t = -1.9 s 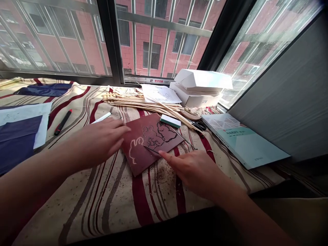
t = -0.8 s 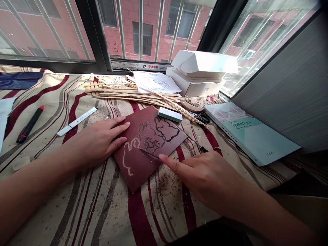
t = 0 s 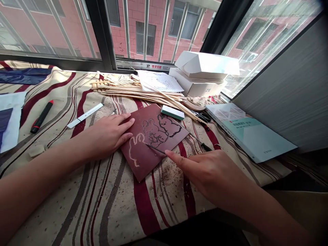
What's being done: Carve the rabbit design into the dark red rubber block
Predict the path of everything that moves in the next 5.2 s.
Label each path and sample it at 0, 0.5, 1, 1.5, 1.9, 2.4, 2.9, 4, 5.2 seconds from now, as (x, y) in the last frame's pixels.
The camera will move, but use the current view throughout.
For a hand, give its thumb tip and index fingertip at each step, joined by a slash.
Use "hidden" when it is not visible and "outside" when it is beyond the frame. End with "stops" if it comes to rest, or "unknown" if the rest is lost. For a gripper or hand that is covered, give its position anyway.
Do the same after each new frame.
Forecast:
thin carving tool with black handle: (171, 155) (184, 156) (198, 136) (184, 158) (179, 159) (173, 157) (170, 154) (173, 155) (171, 152)
left hand: (131, 132)/(132, 120) (131, 132)/(132, 122) (133, 132)/(133, 124) (138, 135)/(138, 122) stops
right hand: (185, 161)/(163, 149) (187, 163)/(176, 144) (193, 132)/(193, 135) (189, 163)/(177, 156) (182, 161)/(170, 155) (183, 160)/(165, 151) (184, 160)/(164, 151) (190, 159)/(165, 150) (196, 156)/(165, 150)

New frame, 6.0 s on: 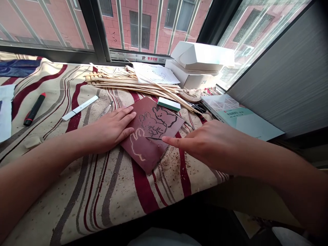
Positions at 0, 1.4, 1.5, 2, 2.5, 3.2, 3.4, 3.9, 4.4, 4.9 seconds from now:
thin carving tool with black handle: (171, 141) (182, 142) (181, 145) (181, 147) (176, 147) (175, 146) (175, 146) (174, 146) (172, 145) (182, 137)
right hand: (197, 144)/(163, 141) (188, 145)/(170, 132) (188, 147)/(176, 139) (186, 150)/(181, 147) (179, 147)/(191, 156) (177, 146)/(195, 159) (175, 145)/(194, 156) (174, 144)/(192, 156) (174, 142)/(193, 155) (181, 134)/(194, 147)

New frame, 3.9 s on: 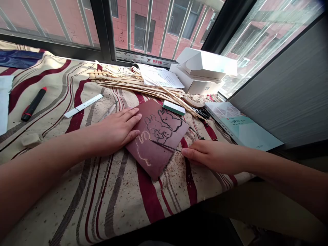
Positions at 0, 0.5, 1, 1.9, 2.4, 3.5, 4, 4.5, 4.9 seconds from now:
thin carving tool with black handle: (180, 151) (178, 150) (189, 142) (183, 152) (185, 154) (184, 151) (182, 150) (182, 154) (179, 153)
right hand: (180, 149)/(198, 163) (180, 147)/(200, 161) (189, 140)/(201, 153) (191, 156)/(191, 156) (191, 156)/(191, 157) (190, 154)/(195, 164) (186, 154)/(198, 164) (190, 158)/(193, 160) (204, 162)/(196, 164)

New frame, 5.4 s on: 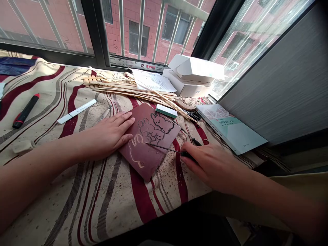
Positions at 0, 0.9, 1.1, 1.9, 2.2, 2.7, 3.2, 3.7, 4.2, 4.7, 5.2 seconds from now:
thin carving tool with black handle: (177, 152) (173, 154) (176, 155) (176, 154) (176, 156) (179, 155) (181, 138) (159, 80) (150, 117) (150, 116) (153, 113)
right hand: (182, 156)/(185, 158) (175, 157)/(187, 167) (176, 158)/(190, 168) (176, 157)/(191, 168) (176, 159)/(192, 171) (179, 158)/(194, 168) (178, 143)/(191, 151) (166, 68)/(172, 75) (148, 99)/(155, 103) (147, 97)/(154, 103) (147, 89)/(150, 94)

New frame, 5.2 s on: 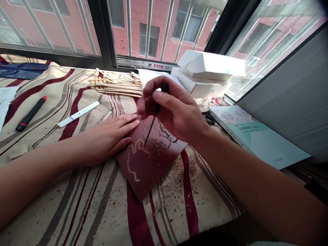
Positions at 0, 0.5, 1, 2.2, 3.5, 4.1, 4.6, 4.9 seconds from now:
thin carving tool with black handle: (154, 118) (148, 143) (152, 145) (153, 144) (162, 125) (186, 169) (183, 168) (182, 168)
right hand: (147, 88)/(150, 95) (160, 80)/(189, 133) (162, 79)/(189, 126) (170, 78)/(185, 131) (150, 79)/(171, 120) (192, 171)/(190, 174) (187, 172)/(195, 178) (186, 172)/(197, 181)

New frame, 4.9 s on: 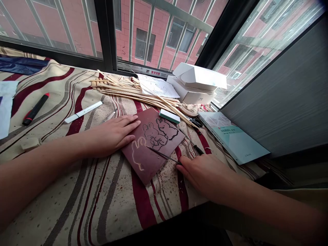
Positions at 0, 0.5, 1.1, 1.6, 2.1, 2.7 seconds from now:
thin carving tool with black handle: (176, 162) (174, 160) (181, 163) (177, 159) (197, 140) (196, 139)
right hand: (179, 165)/(188, 173) (180, 164)/(190, 173) (189, 170)/(196, 179) (199, 170)/(202, 180) (200, 147)/(204, 156) (196, 148)/(198, 148)

